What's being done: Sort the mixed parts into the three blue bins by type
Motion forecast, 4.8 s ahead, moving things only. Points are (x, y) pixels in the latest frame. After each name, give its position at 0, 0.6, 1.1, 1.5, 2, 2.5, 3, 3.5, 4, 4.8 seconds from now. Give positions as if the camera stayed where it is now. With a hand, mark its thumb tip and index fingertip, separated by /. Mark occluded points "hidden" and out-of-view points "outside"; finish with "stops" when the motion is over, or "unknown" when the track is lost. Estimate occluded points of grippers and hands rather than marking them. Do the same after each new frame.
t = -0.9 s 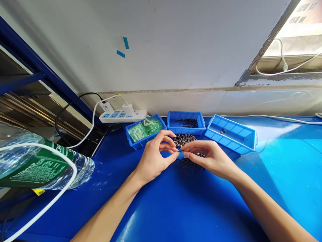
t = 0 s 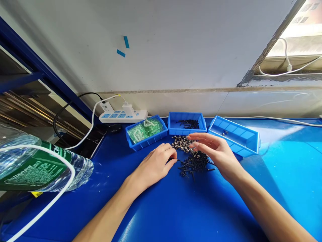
thin black pin: hidden (181, 150) (189, 148) hidden hidden hidden hidden hidden hidden hidden
thin black pin: hidden hidden hidden hidden hidden (179, 176) (179, 176) (179, 173) (179, 170) (183, 151)
left hand: (174, 159)/(176, 162) (180, 151)/(176, 149) (183, 163)/(182, 159) (177, 165)/(177, 168) (180, 171)/(179, 168) (178, 165)/(178, 168) (176, 160)/(176, 164) (182, 157)/(177, 152) (177, 169)/(176, 171) (181, 152)/(176, 151)
right hand: (191, 142)/(187, 137) (184, 156)/(181, 153) (188, 145)/(187, 147) (192, 141)/(189, 132) (193, 142)/(190, 134) (193, 142)/(190, 136) (193, 142)/(189, 138) (183, 158)/(184, 156) (196, 138)/(195, 124) (183, 156)/(180, 154)

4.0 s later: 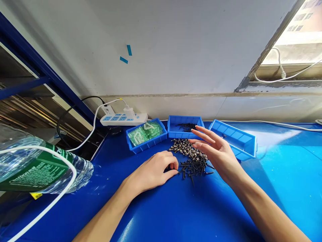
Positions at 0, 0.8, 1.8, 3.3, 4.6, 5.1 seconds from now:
thin black pin: (179, 173) (182, 154) hidden hidden hidden hidden
left hand: (176, 172)/(176, 174) (180, 155)/(175, 154) (178, 163)/(179, 165) (172, 159)/(172, 164) (178, 165)/(179, 169) (181, 165)/(185, 167)
right hand: (195, 141)/(194, 127) (182, 158)/(179, 156) (193, 144)/(191, 134) (188, 149)/(184, 145) (193, 145)/(191, 128) (194, 144)/(190, 130)

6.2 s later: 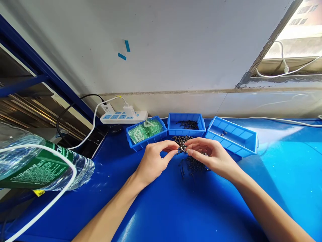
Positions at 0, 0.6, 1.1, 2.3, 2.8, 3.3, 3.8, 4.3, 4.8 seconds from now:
thin black pin: hidden hidden hidden (180, 158) (182, 151) hidden hidden hidden hidden
left hand: (177, 151)/(179, 149) (180, 161)/(180, 160) (175, 153)/(176, 156) (177, 157)/(178, 160) (180, 153)/(180, 152) (181, 165)/(181, 164) (174, 157)/(176, 159) (182, 155)/(181, 155) (183, 163)/(184, 167)
right hand: (186, 152)/(183, 147) (192, 141)/(192, 129) (194, 138)/(193, 128) (192, 142)/(189, 139) (184, 154)/(183, 152) (187, 144)/(188, 144) (189, 145)/(187, 146) (186, 155)/(183, 154) (194, 140)/(194, 125)

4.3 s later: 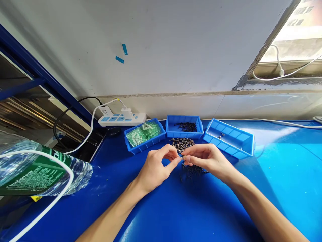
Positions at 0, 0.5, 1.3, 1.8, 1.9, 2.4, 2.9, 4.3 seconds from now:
thin black pin: (180, 177) (180, 177) (180, 177) (180, 176) (180, 176) (180, 175) (179, 155) hidden
left hand: (180, 158)/(179, 159) (180, 166)/(182, 170) (174, 163)/(175, 167) (174, 154)/(175, 151) (176, 156)/(174, 153) (177, 171)/(180, 176) (176, 154)/(175, 154) (182, 163)/(182, 165)
right hand: (183, 159)/(181, 157) (192, 143)/(191, 128) (191, 143)/(188, 135) (181, 160)/(178, 154) (180, 161)/(177, 156) (191, 144)/(191, 126) (180, 161)/(177, 156) (189, 147)/(186, 142)

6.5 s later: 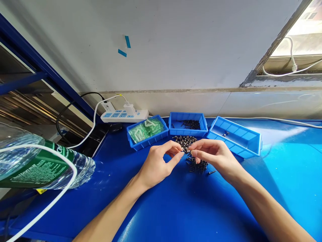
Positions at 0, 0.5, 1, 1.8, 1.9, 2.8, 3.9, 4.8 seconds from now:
small silver metal connector: hidden hidden hidden hidden hidden hidden (217, 151) (204, 145)
left hand: (183, 154)/(183, 154) (184, 160)/(188, 155) (195, 178)/(197, 161) (178, 163)/(180, 152) (178, 164)/(180, 154) (179, 161)/(179, 160) (177, 159)/(177, 161) (180, 160)/(181, 160)
right hand: (188, 151)/(188, 149) (209, 136)/(203, 135) (212, 172)/(204, 163) (194, 156)/(186, 154) (196, 154)/(192, 153) (212, 157)/(209, 159) (206, 134)/(203, 126) (207, 141)/(207, 140)

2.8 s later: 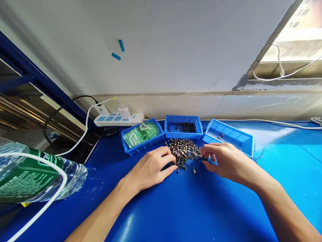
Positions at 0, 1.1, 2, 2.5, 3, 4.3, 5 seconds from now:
small silver metal connector: (194, 170) (194, 170) (194, 170) (194, 170) (195, 165) (212, 134) (212, 134)
small silver metal connector: hidden (212, 155) (199, 149) hidden hidden hidden hidden
left hand: (174, 165)/(175, 164) (173, 163)/(173, 165) (176, 164)/(177, 164) (175, 163)/(176, 163) (171, 165)/(174, 166) (172, 156)/(174, 160) (173, 158)/(174, 157)
right hand: (208, 160)/(205, 162) (201, 138)/(198, 130) (201, 146)/(202, 144) (201, 157)/(198, 157) (197, 170)/(197, 173) (181, 162)/(177, 157) (181, 160)/(178, 158)

